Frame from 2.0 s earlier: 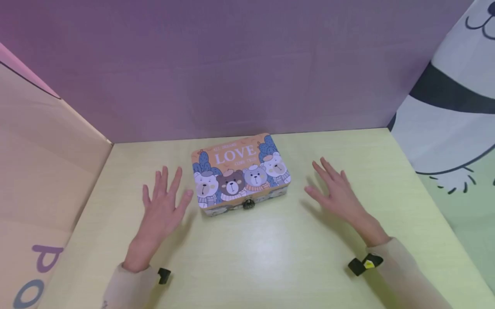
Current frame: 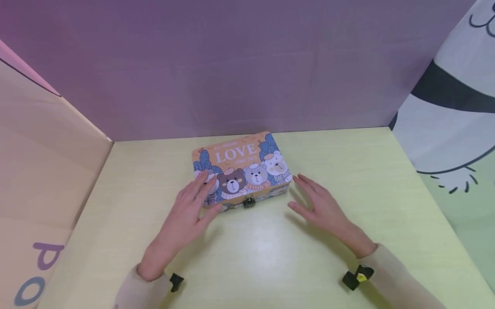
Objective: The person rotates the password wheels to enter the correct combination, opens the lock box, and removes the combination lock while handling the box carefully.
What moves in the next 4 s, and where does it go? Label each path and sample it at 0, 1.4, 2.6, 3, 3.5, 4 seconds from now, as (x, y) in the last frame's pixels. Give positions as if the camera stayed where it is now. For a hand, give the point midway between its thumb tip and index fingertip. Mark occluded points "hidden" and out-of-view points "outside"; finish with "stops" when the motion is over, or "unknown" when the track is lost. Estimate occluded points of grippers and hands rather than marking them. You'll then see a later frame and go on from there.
left hand: (220, 191) (238, 208) (248, 219) (248, 219) (248, 213) (248, 211)
right hand: (293, 190) (283, 201) (266, 210) (262, 211) (259, 211) (258, 210)

